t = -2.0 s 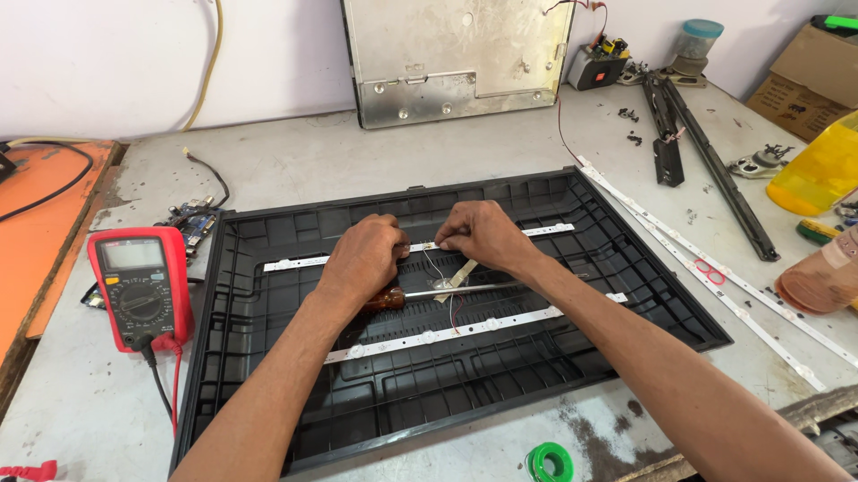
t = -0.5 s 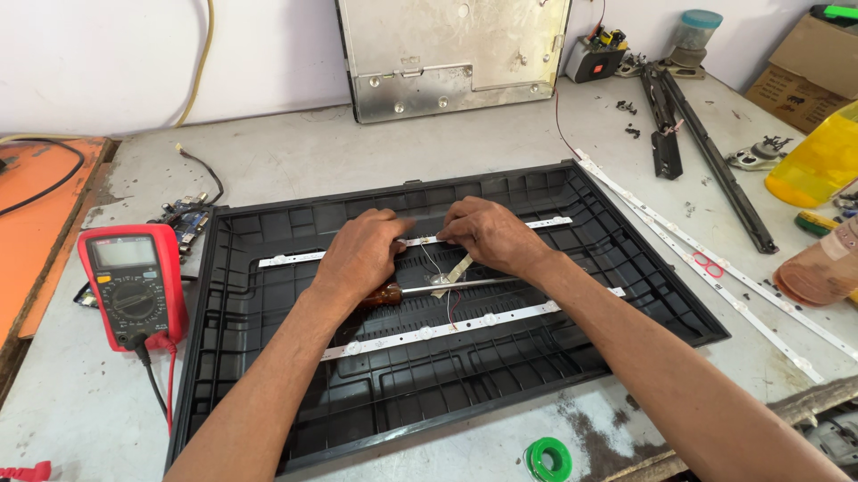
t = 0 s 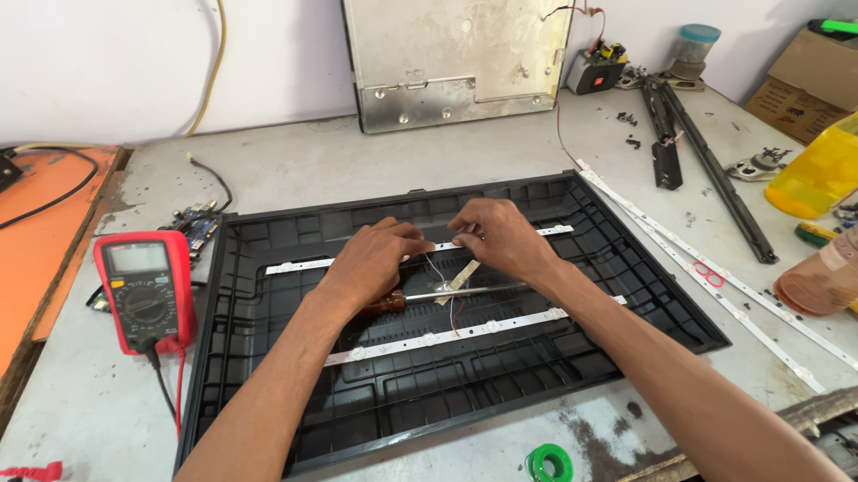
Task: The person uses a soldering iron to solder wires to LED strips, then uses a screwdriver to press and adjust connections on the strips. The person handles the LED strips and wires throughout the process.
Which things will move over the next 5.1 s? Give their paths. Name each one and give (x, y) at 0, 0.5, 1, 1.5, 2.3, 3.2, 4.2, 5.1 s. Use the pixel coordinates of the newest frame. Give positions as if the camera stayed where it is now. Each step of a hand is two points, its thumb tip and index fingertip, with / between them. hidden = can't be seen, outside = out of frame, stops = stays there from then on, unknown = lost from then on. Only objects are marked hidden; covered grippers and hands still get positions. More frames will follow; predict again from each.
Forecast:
long screwdriver with orange-red handle: (464, 292) (493, 294) (510, 250) (554, 121) (515, 107) (509, 108) (518, 110) (471, 122)
white LED strip with white wire: (424, 249) (430, 249) (425, 247) (429, 246) (433, 245) (432, 247) (441, 244) (426, 261)
left hand: (395, 257)/(429, 247) (404, 263)/(433, 249) (403, 259)/(432, 248) (399, 257)/(430, 244) (399, 260)/(435, 242) (401, 261)/(437, 244) (406, 261)/(443, 244) (389, 274)/(426, 256)
right hand: (451, 241)/(448, 230) (429, 311)/(410, 296) (528, 253)/(500, 237) (589, 82)/(597, 48) (536, 77)/(554, 30) (528, 79)/(542, 39) (537, 74)/(552, 41) (457, 121)/(475, 83)

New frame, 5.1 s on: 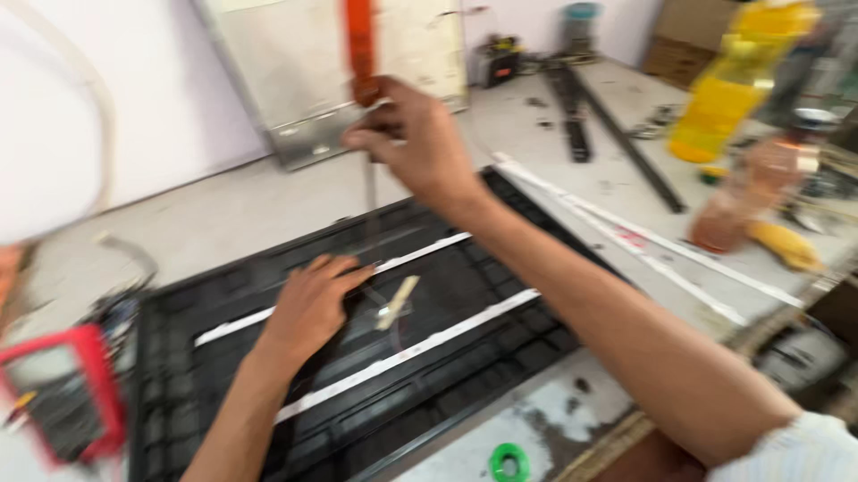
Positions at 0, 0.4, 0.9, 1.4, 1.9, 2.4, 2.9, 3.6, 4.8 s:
long screwdriver with orange-red handle: (367, 134) (352, 129) (344, 127) (337, 122) (330, 123) (321, 127) (332, 130) (363, 107) (410, 293)
white LED strip with white wire: (362, 277) (360, 265) (357, 264) (352, 267) (353, 263) (352, 262) (351, 264) stops
left hand: (326, 298)/(361, 272) (328, 286)/(365, 261) (334, 282)/(361, 263) (335, 277)/(354, 255) (334, 278)/(353, 258) (334, 276)/(351, 259) (333, 277)/(350, 259) (331, 277)/(351, 255) (347, 274)/(354, 264)
right hand: (347, 137)/(359, 96) (334, 130)/(339, 115) (341, 141)/(332, 120) (337, 156)/(341, 142) (327, 167)/(334, 152) (326, 177)/(333, 158) (327, 172)/(321, 156) (370, 152)/(361, 137) (424, 277)/(421, 270)

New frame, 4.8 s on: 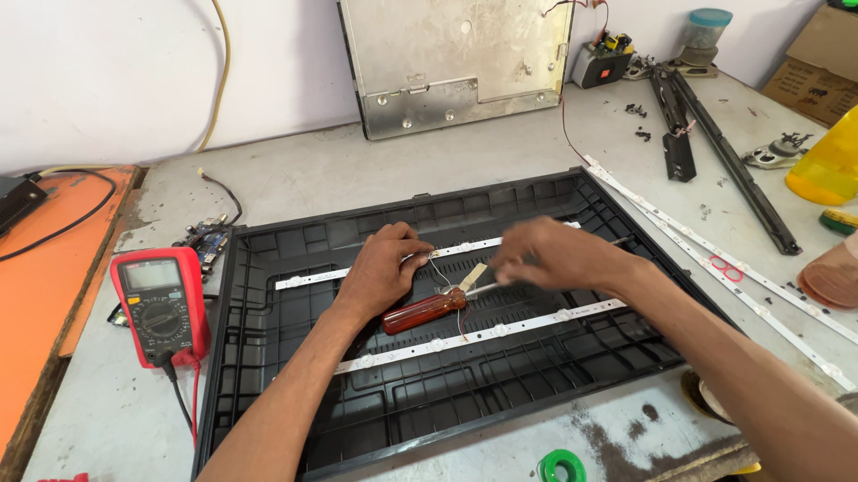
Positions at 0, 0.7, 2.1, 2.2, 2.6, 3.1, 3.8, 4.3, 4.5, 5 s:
white LED strip with white wire: (433, 254) (423, 255) (413, 257) (412, 258) (416, 256) (429, 254) stops
left hand: (424, 260)/(430, 251) (419, 260)/(427, 249) (410, 267)/(412, 257) (410, 266)/(412, 258) (413, 265)/(416, 255) (421, 258)/(427, 249) stops
right hand: (501, 274)/(497, 267) (460, 236)/(457, 232) (821, 298)/(821, 289) (825, 295)/(827, 285) (789, 284)/(782, 270) (764, 259)/(759, 254) (477, 232)/(473, 229) (457, 239)/(454, 240) (457, 240)/(453, 240) (449, 244)/(450, 243)

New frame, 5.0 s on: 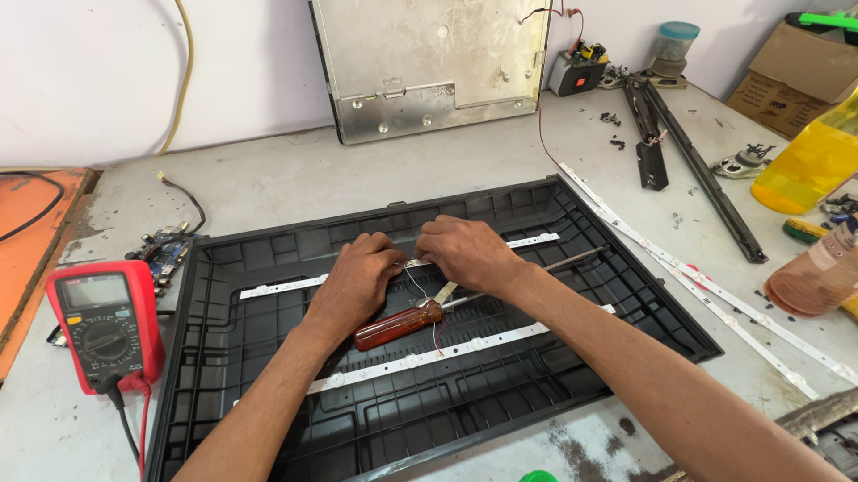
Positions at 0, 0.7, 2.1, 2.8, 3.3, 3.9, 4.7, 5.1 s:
long screwdriver with orange-red handle: (473, 296) (473, 296) (473, 296) (474, 266) (476, 69) (450, 106) stops
left hand: (400, 267)/(405, 262) (401, 267)/(406, 262) (402, 269)/(405, 263) (407, 279)/(413, 265) (393, 268)/(414, 244) (392, 271)/(416, 252) (393, 268)/(416, 254) (393, 269)/(416, 259)
right hand: (424, 256)/(426, 254) (422, 257)/(428, 252) (419, 253)/(426, 247) (426, 277)/(402, 261) outside (462, 29)/outside (437, 35)/outside (446, 28)/outside

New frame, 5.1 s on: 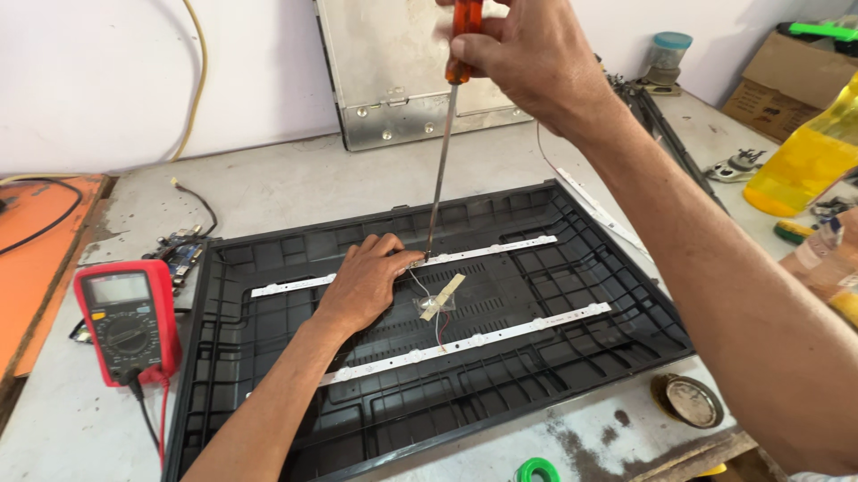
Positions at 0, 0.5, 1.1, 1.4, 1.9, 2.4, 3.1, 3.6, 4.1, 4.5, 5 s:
long screwdriver with orange-red handle: (450, 107) (444, 106) (438, 108) (438, 108) (437, 108) (431, 110) stops
left hand: (396, 268)/(418, 258) (390, 270)/(420, 258) (396, 268)/(418, 258) (395, 268)/(419, 259) (396, 266)/(417, 258) (391, 268)/(417, 255) (398, 267)/(416, 256) (403, 268)/(412, 261) (401, 267)/(410, 263) (404, 266)/(408, 264) (402, 265)/(399, 266)
right hand: (445, 35)/(456, 9) (437, 40)/(457, 27) (431, 38)/(449, 29) (431, 46)/(455, 38) (436, 43)/(440, 40) (425, 45)/(443, 58) (414, 41)/(423, 52) (413, 42)/(423, 47) (418, 45)/(428, 38) stops

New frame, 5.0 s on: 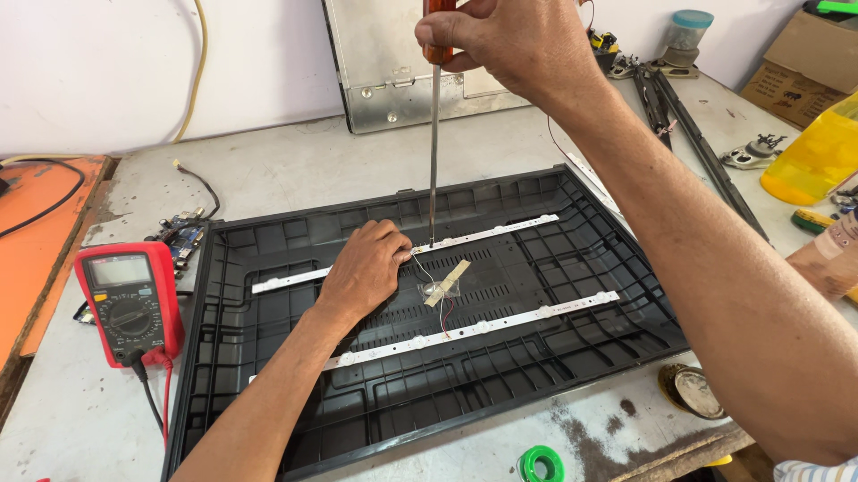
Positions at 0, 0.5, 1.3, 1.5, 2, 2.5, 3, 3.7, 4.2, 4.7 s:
right hand: (432, 23)/(441, 10) (432, 23)/(440, 17) (433, 18)/(439, 22) (439, 14)/(442, 21) (433, 19)/(444, 28) (421, 16)/(426, 20) (422, 4)/(425, 14) outside/(434, 15) (417, 9)/(433, 21) (423, 21)/(433, 31)

